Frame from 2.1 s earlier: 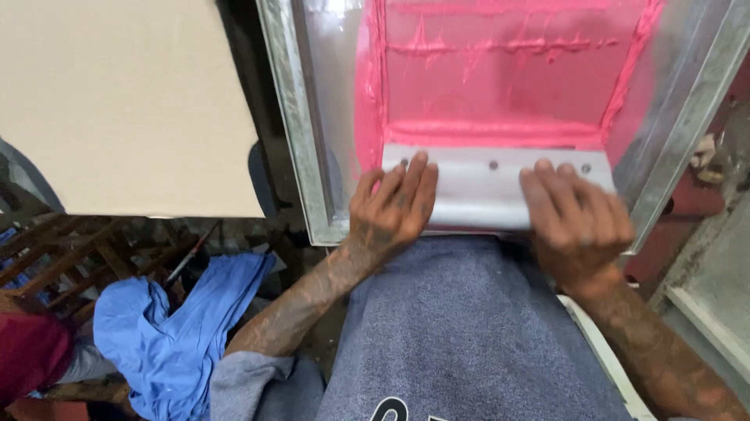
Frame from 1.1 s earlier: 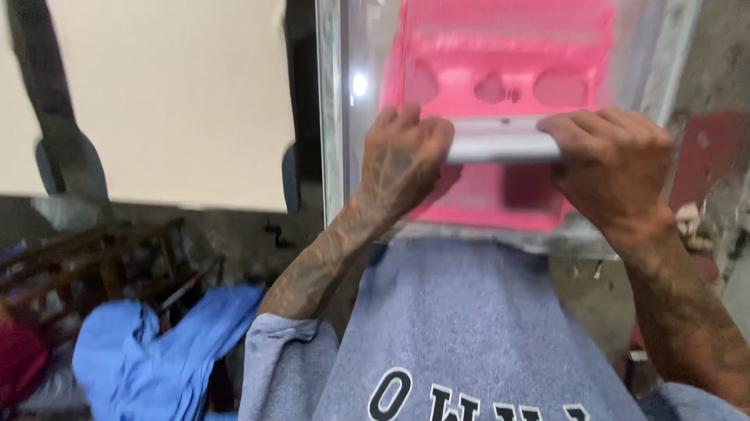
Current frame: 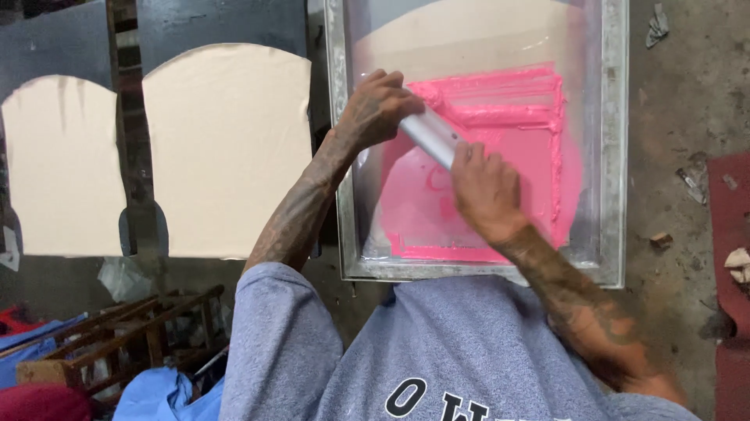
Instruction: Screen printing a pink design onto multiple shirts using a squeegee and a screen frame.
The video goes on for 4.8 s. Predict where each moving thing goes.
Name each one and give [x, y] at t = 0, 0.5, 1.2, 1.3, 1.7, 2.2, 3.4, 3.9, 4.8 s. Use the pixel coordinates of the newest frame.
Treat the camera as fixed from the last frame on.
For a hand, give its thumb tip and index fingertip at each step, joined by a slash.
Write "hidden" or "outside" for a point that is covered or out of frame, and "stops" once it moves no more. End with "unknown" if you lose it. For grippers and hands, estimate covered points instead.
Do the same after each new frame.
silver metal squeegee: [431, 136] [447, 175] [519, 168] [513, 153] [477, 125] [463, 177] [459, 126] [459, 35] [453, 114]
left hand: [405, 108]/[412, 113] [420, 145]/[415, 157] [471, 182]/[475, 170] [492, 179]/[467, 160] [457, 165]/[434, 159] [439, 195]/[419, 188] [408, 161]/[413, 121] [418, 53]/[409, 38] [417, 132]/[406, 122]
right hand: [470, 161]/[468, 157] [498, 198]/[488, 193] [549, 155]/[543, 158] [540, 140]/[525, 134] [513, 97]/[503, 95] [507, 142]/[510, 157] [512, 138]/[515, 123] [510, 36]/[509, 27] [499, 117]/[509, 117]

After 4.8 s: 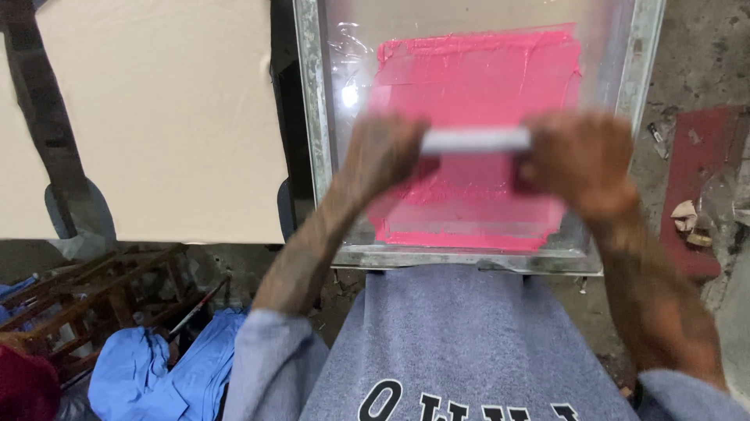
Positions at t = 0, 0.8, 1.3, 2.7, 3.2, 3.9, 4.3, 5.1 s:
silver metal squeegee: [475, 140] [461, 214] [479, 64] [463, 271] [473, 298] [455, 306] [451, 306] [420, 353]
aluminum screen frame with pink stencil: [478, 53] [478, 53] [478, 53] [478, 53] [478, 53] [478, 53] [478, 53] [446, 106]
left hand: [428, 155]/[415, 143] [415, 197]/[409, 222] [428, 86]/[419, 64] [418, 276]/[418, 273] [414, 300]/[411, 293] [410, 316]/[414, 302] [325, 276]/[296, 258] [278, 301]/[268, 279]
right hand: [532, 150]/[544, 152] [488, 201]/[497, 202] [532, 81]/[543, 63] [507, 284]/[507, 269] [491, 297]/[529, 314] [495, 329]/[482, 303] [562, 278]/[619, 246] [538, 302]/[552, 290]

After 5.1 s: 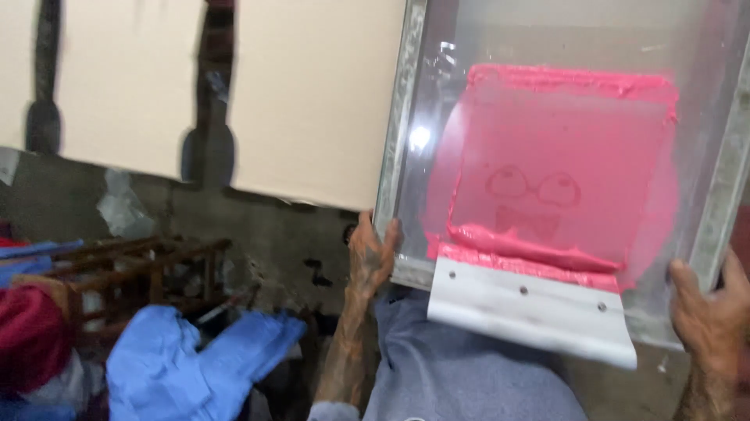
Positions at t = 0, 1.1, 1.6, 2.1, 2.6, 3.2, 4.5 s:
silver metal squeegee: [527, 309] [403, 284] [396, 268] [398, 225] [400, 228] [394, 237] [416, 106]
aluminum screen frame with pink stencil: [572, 88] [446, 112] [422, 86] [433, 95] [437, 109] stops
left hand: [393, 222]/[377, 208] [313, 208]/[305, 214] [307, 193]/[294, 195] [299, 190]/[280, 165] [349, 214]/[350, 207] [354, 212]/[356, 215] [365, 106]/[366, 97]
right hand: [678, 261]/[691, 255] [531, 228]/[547, 221] [413, 332]/[403, 266] [437, 243]/[425, 221] [431, 240]/[432, 230] [414, 222]/[405, 223] [456, 123]/[456, 112]

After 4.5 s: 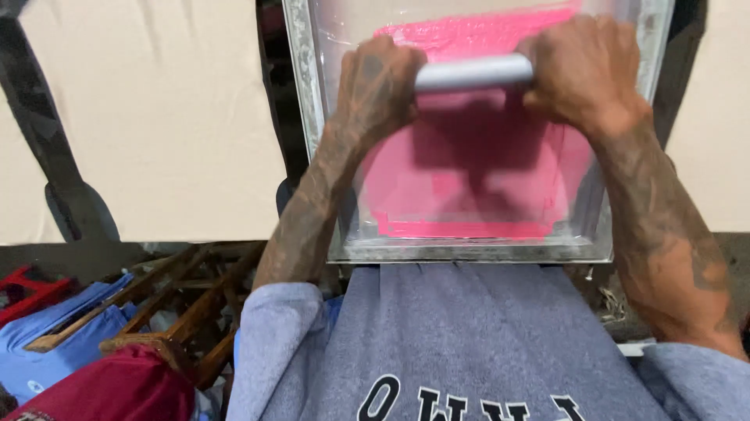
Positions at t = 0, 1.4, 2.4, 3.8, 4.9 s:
silver metal squeegee: [473, 75] [465, 220] [463, 228] [455, 295] [471, 351]
aluminum screen frame with pink stencil: [478, 41] [478, 41] [478, 41] [478, 41] [510, 68]
left hand: [403, 89]/[405, 77] [400, 240]/[408, 225] [407, 236]/[413, 225] [402, 311]/[412, 295] [312, 285]/[304, 262]
right hand: [541, 95]/[536, 77] [509, 240]/[501, 211] [504, 250]/[499, 219] [513, 317]/[487, 298] [622, 288]/[637, 274]

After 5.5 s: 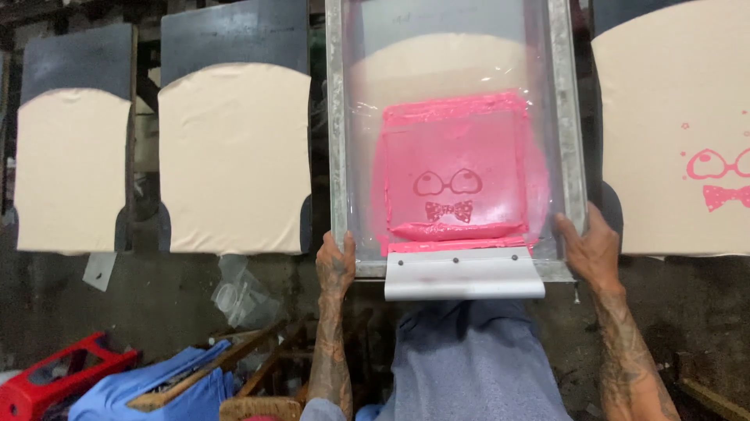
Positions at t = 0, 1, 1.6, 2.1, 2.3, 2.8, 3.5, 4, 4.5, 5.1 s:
silver metal squeegee: [461, 272] [453, 251] [433, 203] [421, 171] [416, 119] [414, 100] [415, 103] [413, 126] [410, 97] [415, 206]
left hand: [347, 234]/[341, 239] [348, 210]/[341, 222] [395, 208]/[404, 192] [381, 172]/[388, 161] [378, 149]/[380, 116] [377, 109]/[378, 105] [380, 97]/[375, 108] [374, 133]/[370, 127] [379, 94]/[372, 98] [382, 237]/[384, 208]
right hand: [558, 215]/[570, 206] [486, 258]/[473, 241] [478, 215]/[463, 200] [462, 189]/[448, 164] [457, 132]/[449, 110] [427, 95]/[432, 87] [440, 98]/[441, 92] [442, 152]/[447, 135] [436, 103]/[438, 91] [435, 213]/[440, 195]

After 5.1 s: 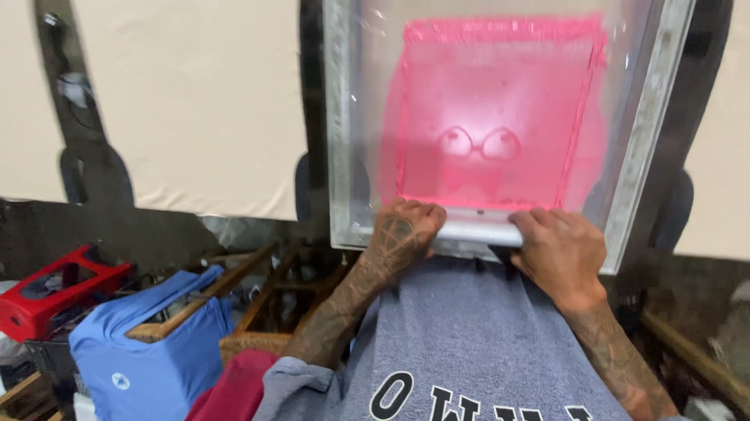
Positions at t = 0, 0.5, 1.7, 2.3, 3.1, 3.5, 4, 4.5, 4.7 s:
silver metal squeegee: [478, 227] [478, 248] [478, 242] [482, 257] [474, 307] [472, 300] [455, 309] [446, 305] [474, 295]
aluminum screen frame with pink stencil: [504, 37] [504, 37] [504, 37] [504, 37] [504, 37] [504, 37] [504, 37] [475, 41] [508, 18]
left hand: [425, 252]/[433, 217] [424, 254]/[422, 245] [420, 262]/[434, 230] [430, 262]/[433, 247] [431, 300]/[433, 299] [428, 314]/[436, 298] [318, 258]/[311, 229] [322, 242]/[318, 248] [338, 226]/[332, 234]
right hand: [506, 246]/[521, 227] [517, 287]/[513, 254] [517, 271]/[520, 248] [530, 294]/[529, 269] [515, 313]/[503, 310] [507, 326]/[501, 299] [597, 283]/[650, 250] [581, 249]/[593, 258] [603, 235]/[616, 247]

